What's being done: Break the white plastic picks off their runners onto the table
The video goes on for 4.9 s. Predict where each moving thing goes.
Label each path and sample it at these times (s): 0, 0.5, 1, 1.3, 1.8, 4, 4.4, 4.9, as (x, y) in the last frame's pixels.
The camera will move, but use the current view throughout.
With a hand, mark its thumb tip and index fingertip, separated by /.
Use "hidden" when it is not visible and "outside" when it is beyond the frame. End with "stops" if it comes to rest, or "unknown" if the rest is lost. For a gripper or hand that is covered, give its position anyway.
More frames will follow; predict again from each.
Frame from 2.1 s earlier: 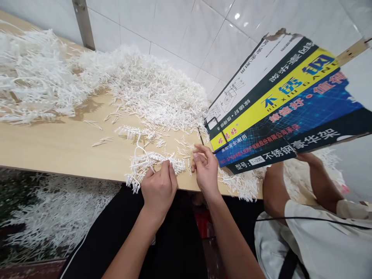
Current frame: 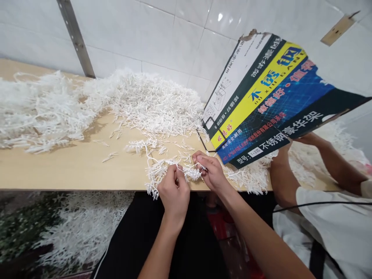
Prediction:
white plastic runner with picks: (163, 164) (160, 163) (162, 164) (164, 164) (163, 163) hidden (112, 146) (118, 152)
left hand: (178, 169)/(183, 174) (172, 170)/(173, 167) (188, 174)/(188, 176) (186, 174)/(189, 183) (184, 170)/(185, 177) outside/(2, 105) (138, 144)/(135, 157) (148, 154)/(144, 166)
right hand: (196, 157)/(196, 166) (204, 157)/(188, 160) (194, 159)/(193, 161) (193, 157)/(193, 160) (194, 162)/(187, 158) (160, 128)/(173, 115) (152, 120)/(156, 117) (159, 101)/(163, 102)

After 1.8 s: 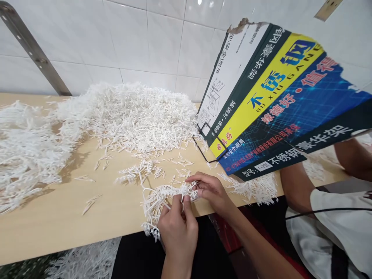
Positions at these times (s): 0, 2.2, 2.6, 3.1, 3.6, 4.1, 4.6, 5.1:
white plastic runner with picks: (160, 194) hidden (93, 194) (101, 199) (95, 199) (98, 200) (66, 216) hidden
right hand: (195, 187)/(186, 182) (150, 149)/(163, 130) (141, 139)/(144, 133) (145, 117)/(149, 116) (141, 86)/(147, 81) (146, 84)/(144, 83) (97, 115)/(69, 96) (89, 159)/(88, 140)

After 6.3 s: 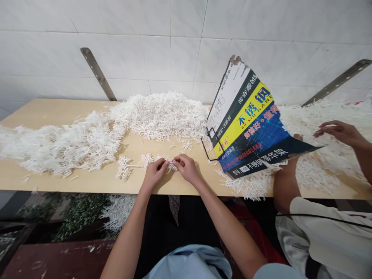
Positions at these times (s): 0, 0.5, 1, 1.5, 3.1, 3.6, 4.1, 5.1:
right hand: (172, 161)/(172, 162) (187, 169)/(182, 166) (183, 267)/(177, 262) outside unknown

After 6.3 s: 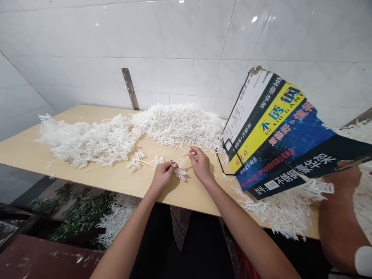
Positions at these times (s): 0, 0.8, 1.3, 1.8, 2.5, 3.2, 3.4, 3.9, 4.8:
white plastic runner with picks: (158, 163) (154, 162) (157, 162) (157, 162) (153, 163) (163, 164) (167, 164) (171, 171) (165, 170)
left hand: (176, 164)/(176, 171) (170, 159)/(170, 166) (173, 159)/(173, 166) (173, 160)/(174, 166) (165, 157)/(167, 164) (154, 156)/(168, 155) (159, 157)/(169, 162) (175, 174)/(172, 167) (173, 160)/(174, 163)
right hand: (192, 152)/(190, 151) (203, 151)/(200, 154) (185, 158)/(182, 157) (186, 159)/(184, 164) (181, 161)/(179, 153) (181, 162)/(179, 160) (183, 160)/(180, 158) (180, 163)/(180, 157) (172, 175)/(172, 174)

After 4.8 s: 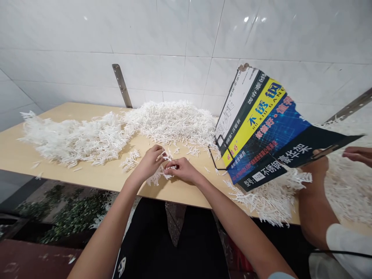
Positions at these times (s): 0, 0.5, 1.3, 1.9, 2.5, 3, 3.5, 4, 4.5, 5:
white plastic runner with picks: (158, 167) (157, 165) (155, 164) (168, 160) (172, 166) (157, 173) stops
left hand: (166, 156)/(167, 159) (153, 152)/(167, 139) (155, 168)/(157, 163) (156, 154)/(153, 142) (168, 165)/(179, 160) (173, 160)/(172, 163) (175, 164)/(172, 169) (171, 163)/(168, 169) (175, 163)/(170, 170) (176, 166)/(166, 170)
right hand: (164, 171)/(165, 170) (167, 162)/(171, 169) (183, 151)/(183, 149) (181, 149)/(182, 147) (182, 147)/(179, 148) (174, 159)/(173, 156) (179, 154)/(180, 158) (193, 145)/(190, 151) (175, 160)/(174, 161) (186, 149)/(183, 152)

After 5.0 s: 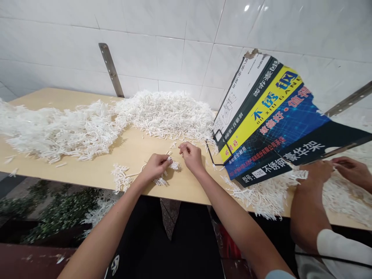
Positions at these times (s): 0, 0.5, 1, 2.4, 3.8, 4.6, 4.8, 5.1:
left hand: (172, 161)/(162, 166) (165, 155)/(156, 162) (159, 152)/(152, 161) (169, 157)/(164, 165) (170, 153)/(166, 163) (169, 153)/(166, 158) (169, 152)/(166, 160) (167, 153)/(164, 161)
right hand: (183, 144)/(180, 146) (180, 147)/(177, 145) (180, 146)/(178, 142) (190, 140)/(185, 141) (172, 150)/(172, 147) (164, 155)/(171, 162) (165, 154)/(171, 163) (176, 143)/(178, 157)

